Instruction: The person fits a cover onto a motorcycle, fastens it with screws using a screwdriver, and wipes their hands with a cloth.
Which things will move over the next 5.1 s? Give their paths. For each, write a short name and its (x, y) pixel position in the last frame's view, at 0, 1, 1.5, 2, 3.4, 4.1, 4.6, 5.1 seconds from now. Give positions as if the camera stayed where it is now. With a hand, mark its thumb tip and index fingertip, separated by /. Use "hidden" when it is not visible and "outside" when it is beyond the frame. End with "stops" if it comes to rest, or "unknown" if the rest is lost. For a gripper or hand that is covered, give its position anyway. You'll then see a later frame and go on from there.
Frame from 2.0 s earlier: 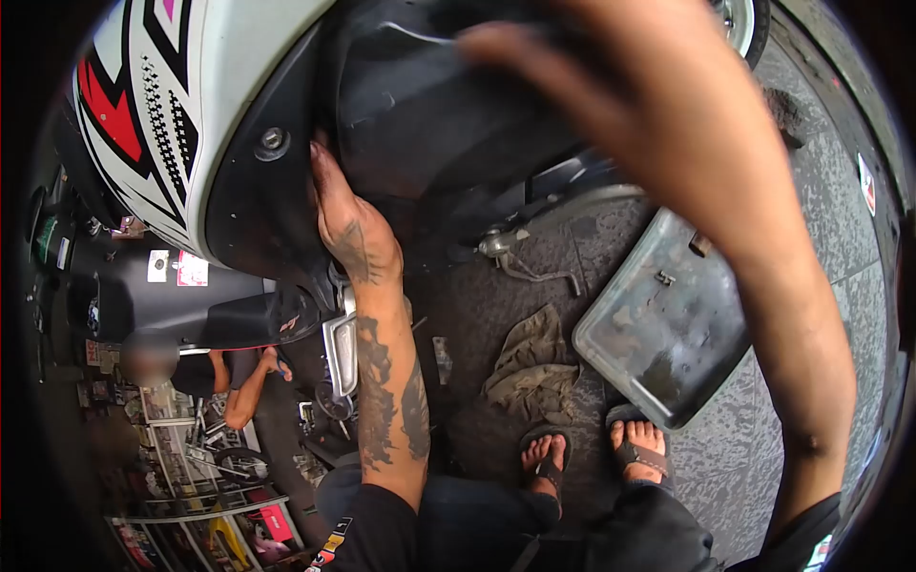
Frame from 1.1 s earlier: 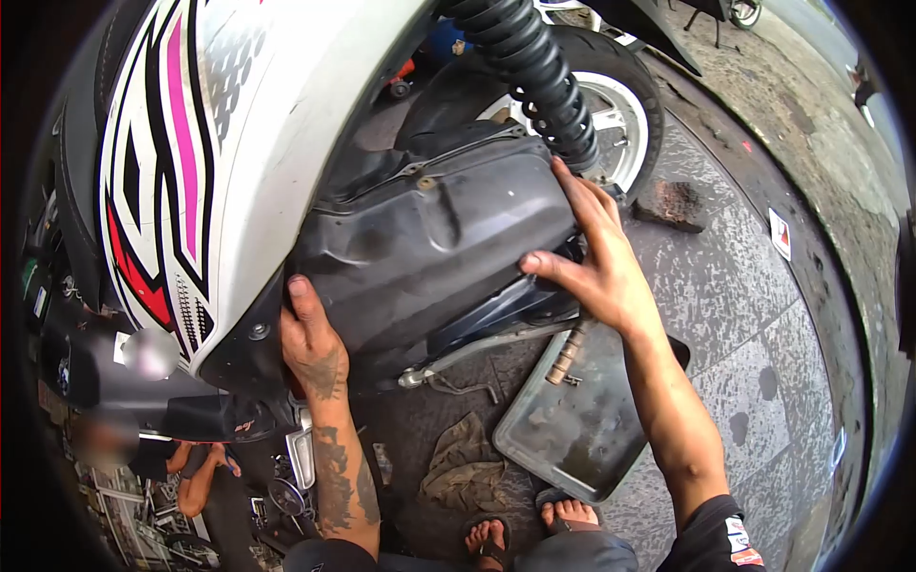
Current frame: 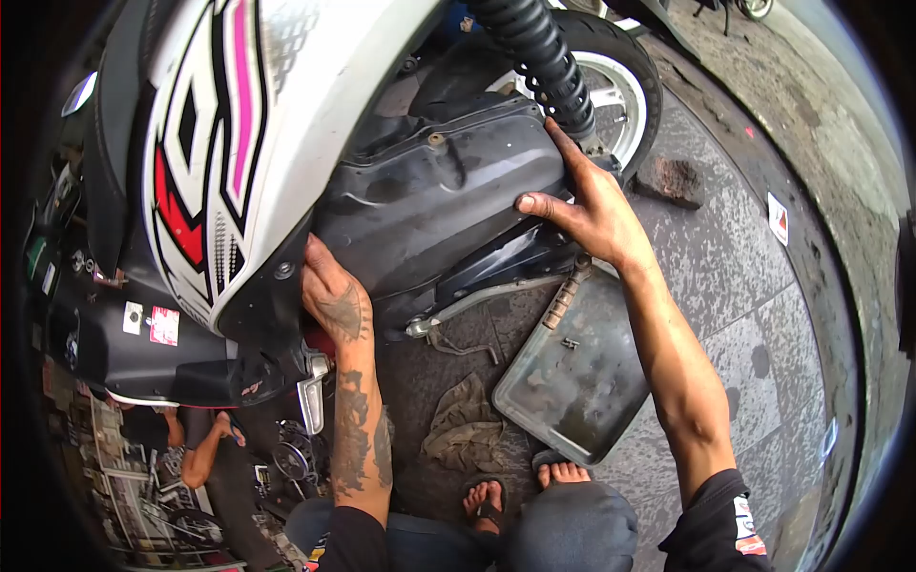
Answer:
black plastic air filter cover: (437, 203) (387, 261) (390, 253) (390, 248) (415, 229) (429, 222) (423, 229) (399, 234)
left hand: (308, 238)/(305, 227) (300, 265)/(295, 248) (293, 269)/(298, 241) (293, 259)/(297, 231) (312, 215)/(299, 213) (304, 220)/(313, 228) (306, 218)/(300, 220) (304, 241)/(286, 210)
right hand: (514, 207)/(551, 121) (376, 184)/(378, 177) (374, 175)/(371, 166) (369, 179)/(365, 170) (464, 226)/(523, 133) (491, 225)/(545, 139) (472, 232)/(529, 137) (410, 264)/(434, 171)

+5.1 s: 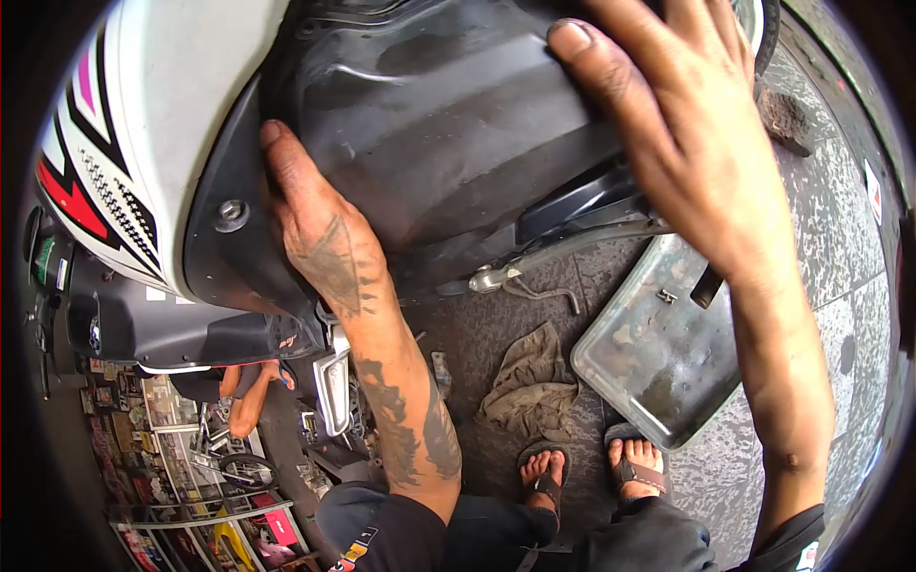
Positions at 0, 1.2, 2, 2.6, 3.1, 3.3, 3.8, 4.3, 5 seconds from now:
black plastic air filter cover: (458, 129) (526, 89) (515, 70) (463, 81) (479, 133) (477, 137) (493, 97) (495, 106) (490, 89)
left hand: (304, 162)/(271, 121) (324, 128)/(346, 141) (316, 100)/(325, 111) (310, 92)/(333, 99) (348, 111)/(313, 85) (357, 125)/(336, 86) (372, 121)/(354, 102) (355, 99)/(345, 83) (370, 105)/(271, 86)
right hand: (487, 179)/outside (696, 47)/outside (678, 23)/outside outside (579, 138)/(403, 22) (575, 156)/(406, 3) (648, 136)/outside (653, 122)/outside (767, 310)/(771, 282)

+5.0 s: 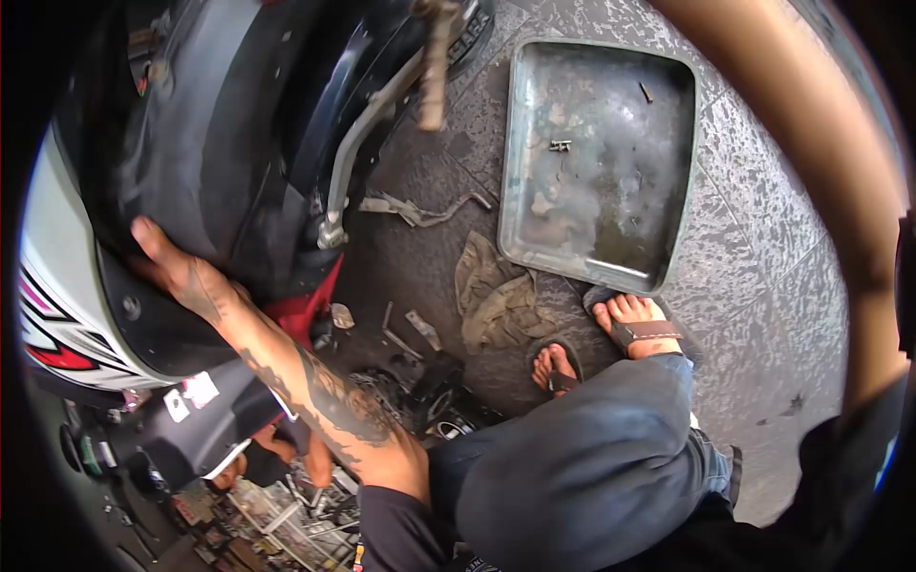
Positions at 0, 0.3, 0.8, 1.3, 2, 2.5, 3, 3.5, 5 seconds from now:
black plastic air filter cover: (222, 122) (204, 110) (157, 132) (170, 192) (221, 104) (178, 126) (168, 148) (175, 147) (192, 144)
left hand: (140, 216)/(122, 230) (141, 244)/(126, 231) (134, 249)/(116, 265) (135, 303)/(135, 292) (160, 214)/(153, 215) (154, 218)/(145, 215) (150, 222)/(140, 216) (143, 219)/(140, 212) (188, 229)/(172, 253)
right hand: (603, 88)/(592, 58) (829, 221)/(844, 211) (825, 214)/(835, 202) (818, 261)/(826, 253) (780, 42)/(755, 7) unknown

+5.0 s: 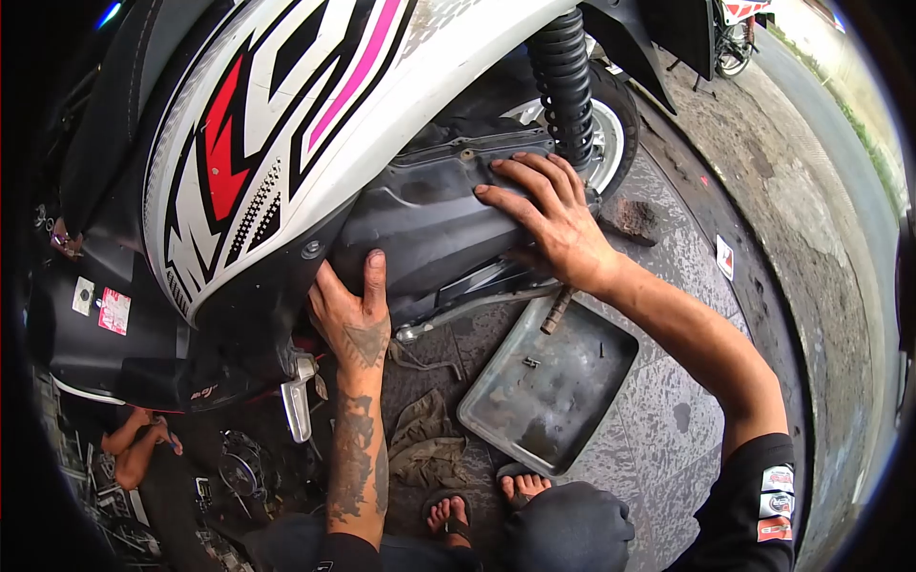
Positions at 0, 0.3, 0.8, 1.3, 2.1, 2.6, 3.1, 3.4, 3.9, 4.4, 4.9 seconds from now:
black plastic air filter cover: (444, 222) (443, 219) (438, 218) (438, 216) (441, 218) (435, 224) (432, 225) (428, 225) (453, 223) (439, 221) (461, 204)
left hand: (379, 253)/(312, 235) (428, 275)/(325, 227) (430, 287)/(315, 229) (422, 283)/(311, 226) (455, 236)/(468, 205) (461, 234)/(471, 216) (440, 233)/(470, 193) (447, 223)/(477, 190) (431, 230)/(477, 192) (430, 227)/(482, 189) (427, 231)/(474, 193)
right hand: (519, 237)/(484, 190) (512, 255)/(482, 192) (516, 250)/(481, 190) (513, 255)/(489, 167) (475, 185)/(464, 120) (474, 140)/(474, 122) (477, 144)/(478, 130) (495, 119)/(500, 119) (529, 115)/(507, 132) (518, 175)/(502, 124) (585, 214)/(603, 179)

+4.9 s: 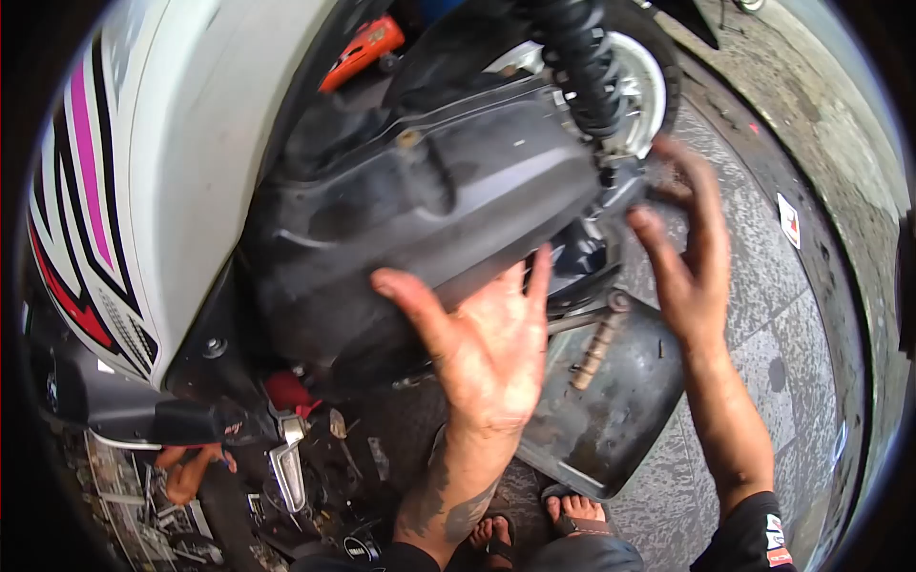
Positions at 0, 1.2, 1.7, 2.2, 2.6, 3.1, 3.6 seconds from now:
black plastic air filter cover: (418, 226) (402, 233) (400, 238) (490, 203) (484, 203) (464, 204) (426, 213)
left hand: (356, 290)/(446, 197) (371, 274)/(462, 188) (588, 414)/(454, 276) (514, 253)/(468, 64) (524, 256)/(468, 88) (529, 255)/(468, 88) (527, 242)/(487, 93)
right hand: (624, 208)/(647, 147) (548, 236)/(438, 87) (561, 230)/(442, 95) (560, 212)/(496, 85) (566, 146)/(582, 102) (550, 115)/(564, 88) (565, 264)/(523, 149)

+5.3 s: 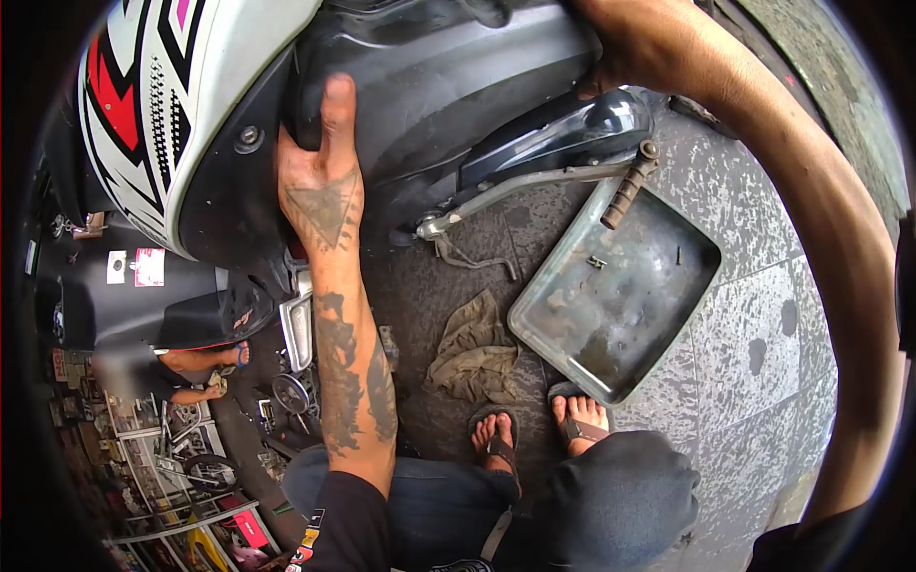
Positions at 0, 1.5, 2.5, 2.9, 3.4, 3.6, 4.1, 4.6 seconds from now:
black plastic air filter cover: (437, 86) (473, 118) (489, 87) (478, 98) (523, 43) (502, 59) (482, 65) (444, 81)
left hand: (342, 72)/(280, 82) (568, 94)/outside (560, 68)/outside (564, 63)/outside (605, 312)/(542, 239) (196, 506)/(196, 491) (190, 396)/(190, 395) (167, 428)/(180, 419)
right hand: (602, 70)/outside (593, 73)/outside (641, 56)/outside (616, 65)/outside (605, 63)/outside (601, 64)/outside (573, 78)/outside (557, 84)/outside

